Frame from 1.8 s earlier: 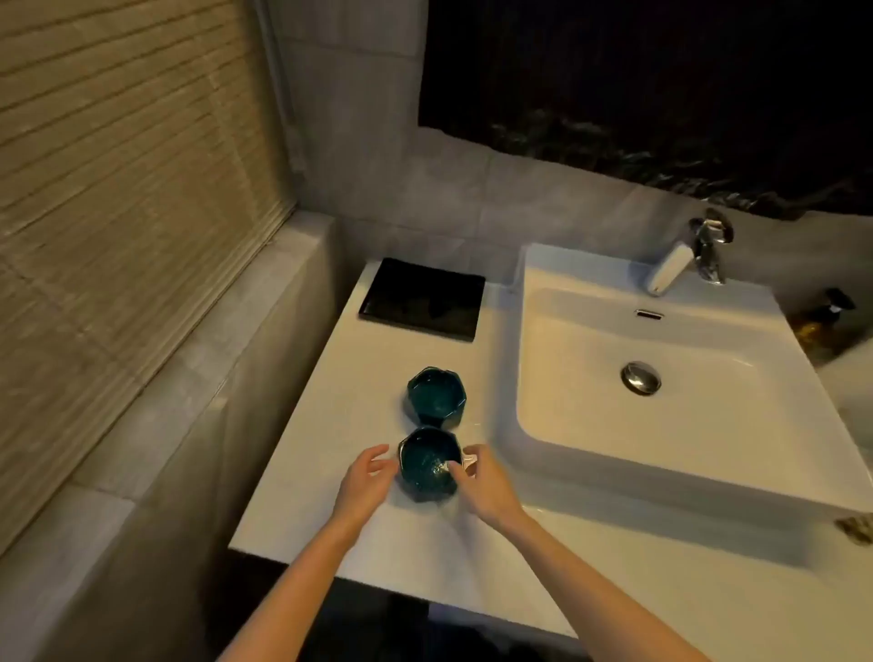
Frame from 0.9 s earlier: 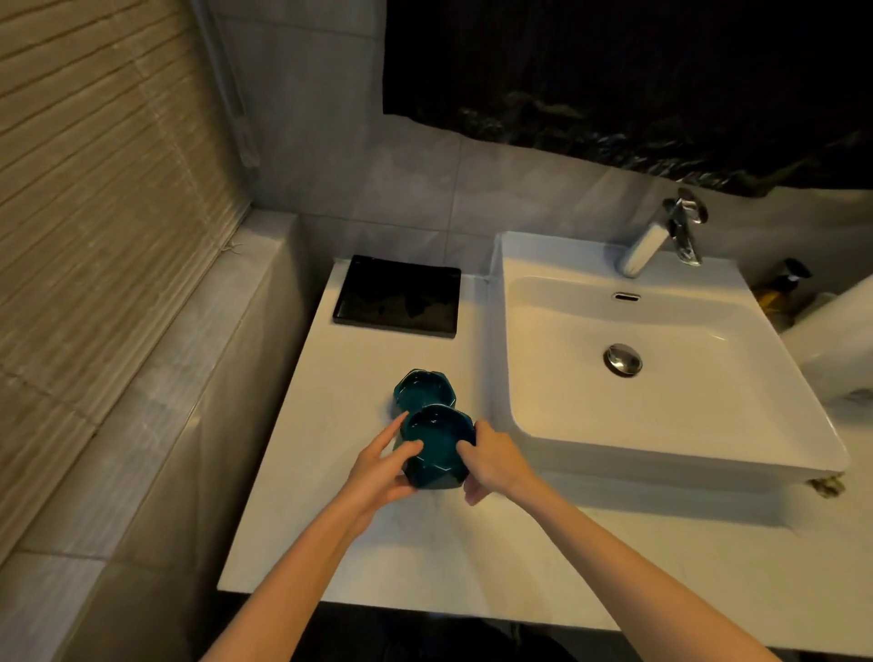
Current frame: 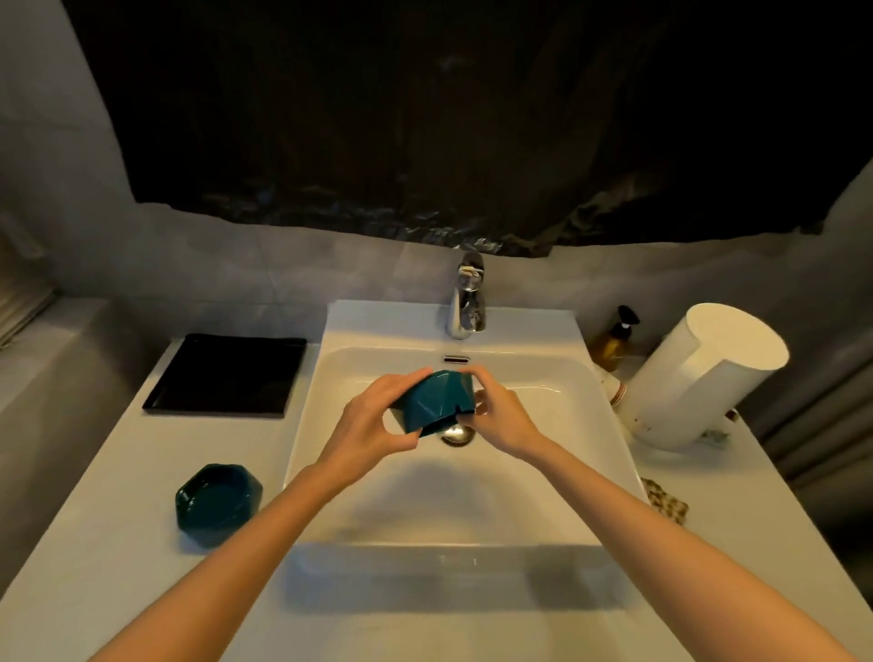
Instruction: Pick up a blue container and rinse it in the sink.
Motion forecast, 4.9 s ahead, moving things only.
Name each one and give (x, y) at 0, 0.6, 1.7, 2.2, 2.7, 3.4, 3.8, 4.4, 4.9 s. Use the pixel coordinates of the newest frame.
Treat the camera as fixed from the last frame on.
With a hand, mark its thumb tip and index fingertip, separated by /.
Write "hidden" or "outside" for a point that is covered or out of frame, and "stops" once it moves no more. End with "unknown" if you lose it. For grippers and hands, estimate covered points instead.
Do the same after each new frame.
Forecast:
teal faceted container: (435, 401) (435, 403) (470, 362) (465, 362) (472, 362) (469, 370) (459, 370) (458, 372) (466, 374)
left hand: (423, 433)/(428, 367) (432, 418)/(413, 365) (454, 360)/(447, 343) (450, 360)/(442, 340) (459, 361)/(457, 337) (455, 364)/(458, 343) (447, 364)/(448, 337) (449, 368)/(449, 338) (451, 367)/(454, 346)
right hand: (453, 415)/(452, 376) (463, 397)/(457, 378) (478, 285)/(468, 261) (497, 319)/(489, 290) (468, 396)/(449, 367) (457, 408)/(457, 359) (474, 394)/(457, 382) (482, 394)/(464, 383) (462, 407)/(458, 367)

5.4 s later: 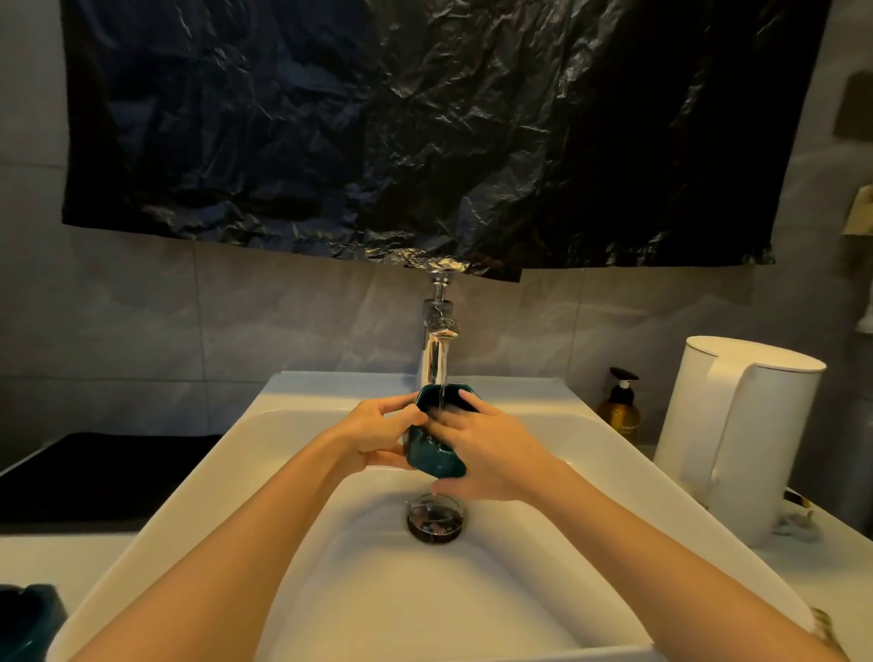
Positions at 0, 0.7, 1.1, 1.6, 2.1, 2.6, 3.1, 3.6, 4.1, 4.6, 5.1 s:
teal faceted container: (442, 430) (434, 414) (430, 422) (432, 398) (429, 414) (439, 426) (431, 425) (427, 418) (430, 422) (427, 416) (425, 412)
left hand: (423, 414)/(433, 399) (414, 404)/(417, 371) (414, 406)/(419, 375) (428, 397)/(406, 357) (415, 390)/(408, 365) (418, 400)/(430, 383) (416, 399)/(419, 379) (414, 394)/(413, 361) (423, 389)/(412, 362) (413, 390)/(415, 365) (411, 383)/(412, 366)
right hand: (428, 477)/(419, 416) (440, 458)/(415, 440) (437, 466)/(420, 456) (450, 460)/(443, 441) (437, 456)/(422, 436) (422, 475)/(402, 424) (432, 469)/(419, 413) (451, 451)/(426, 441) (433, 455)/(438, 447) (432, 456)/(413, 441) (435, 447)/(437, 437)

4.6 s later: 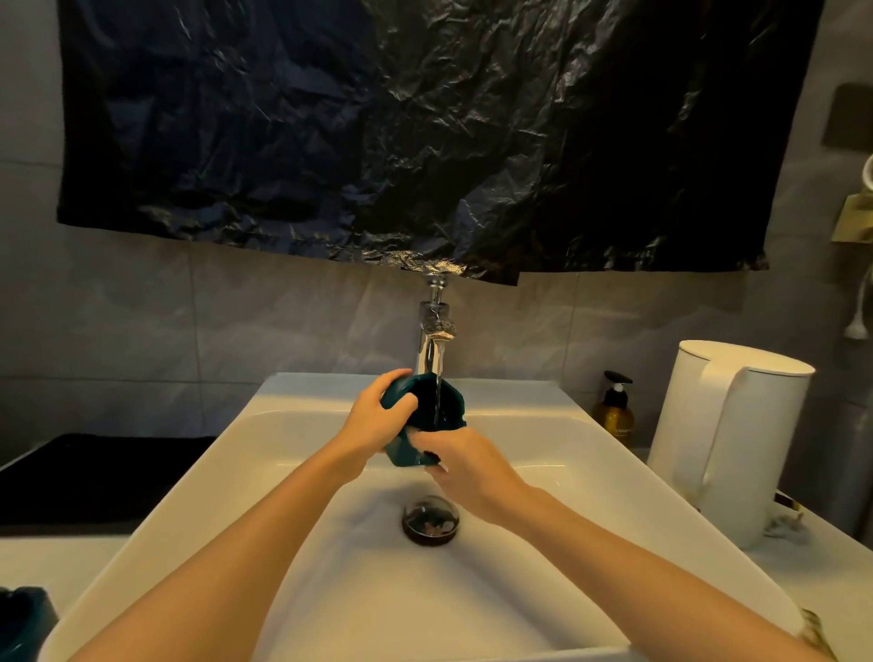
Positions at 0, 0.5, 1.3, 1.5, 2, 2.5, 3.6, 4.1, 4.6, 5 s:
teal faceted container: (423, 418) (421, 414) (429, 433) (426, 434) (419, 428) (419, 426) (409, 424) (419, 434) (414, 435) (411, 436)
left hand: (410, 391)/(411, 367) (408, 385)/(409, 368) (420, 399)/(427, 397) (420, 399)/(428, 402) (411, 394)/(418, 380) (405, 393)/(414, 376) (393, 394)/(403, 378) (411, 398)/(420, 392) (405, 397)/(412, 389) (399, 395)/(406, 387)
right hand: (428, 458)/(409, 443) (431, 449)/(433, 439) (411, 479)/(396, 435) (414, 476)/(417, 422) (421, 461)/(427, 445) (408, 469)/(402, 451) (429, 465)/(413, 442) (407, 485)/(389, 438) (401, 470)/(406, 451) (420, 469)/(408, 461)

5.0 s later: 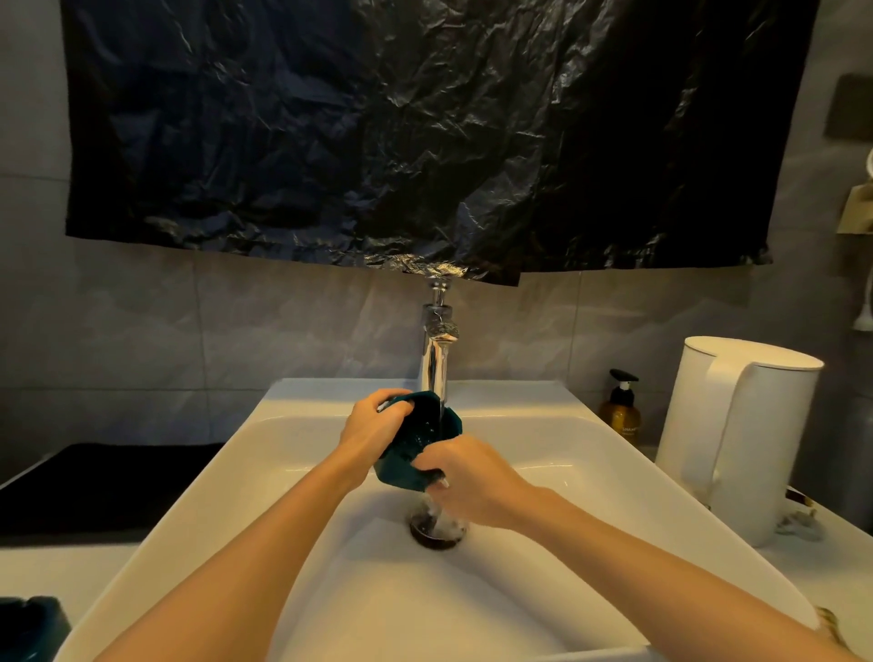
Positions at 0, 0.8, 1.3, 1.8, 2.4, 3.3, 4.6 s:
teal faceted container: (416, 440) (423, 422) (420, 445) (419, 438) (410, 430) (421, 432) (419, 449)
left hand: (403, 398)/(411, 390) (408, 401)/(411, 384) (423, 405)/(428, 408) (417, 398)/(423, 397) (403, 395)/(405, 387) (411, 393)/(408, 382) (430, 411)/(423, 402)
right hand: (426, 472)/(415, 464) (415, 461)/(413, 446) (411, 487)/(410, 422) (414, 483)/(425, 428) (420, 464)/(425, 456) (444, 419)/(442, 426) (448, 432)/(446, 433)

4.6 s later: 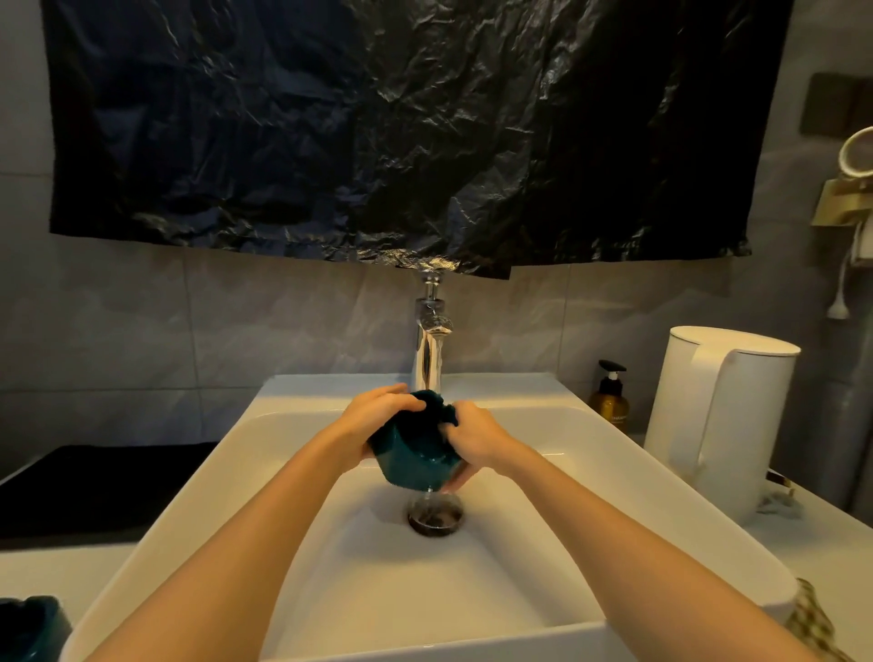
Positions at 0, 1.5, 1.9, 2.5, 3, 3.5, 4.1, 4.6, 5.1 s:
teal faceted container: (415, 441) (409, 436) (416, 425) (412, 438) (418, 446) (415, 428) (418, 427) (448, 452) (449, 427)
left hand: (425, 403)/(418, 395) (420, 396)/(410, 406) (410, 416)/(406, 386) (401, 411)/(414, 392) (407, 416)/(428, 406) (400, 411)/(410, 381) (397, 411)/(410, 394) (429, 436)/(420, 425) (446, 451)/(445, 427)
right hand: (443, 424)/(441, 425) (431, 424)/(420, 421) (413, 440)/(423, 424) (438, 456)/(421, 435) (442, 442)/(431, 433) (422, 454)/(414, 433) (439, 437)/(423, 418) (451, 415)/(435, 417) (467, 399)/(451, 386)

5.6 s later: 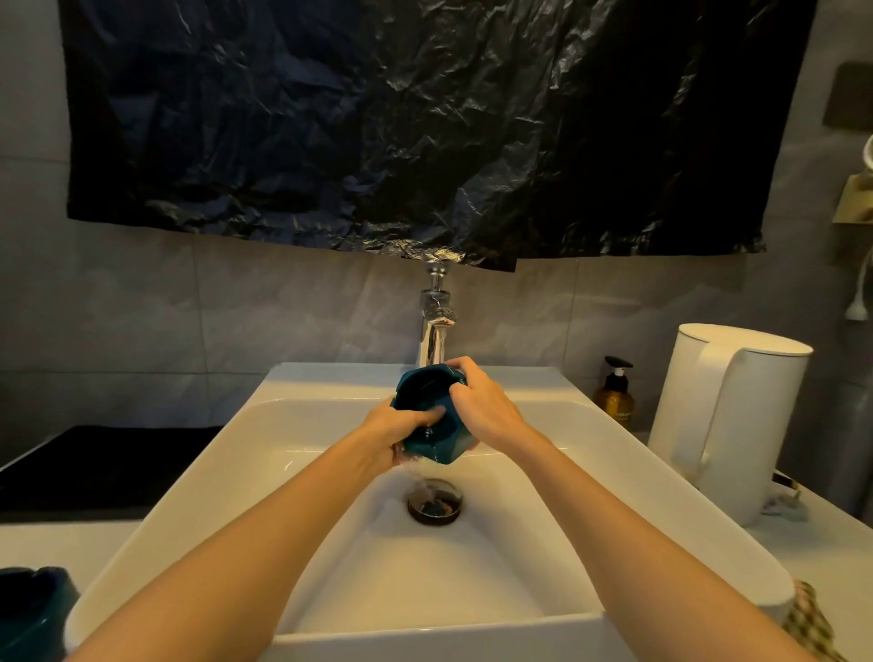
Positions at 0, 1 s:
left hand: (446, 414)/(426, 408) (414, 417)/(423, 403)

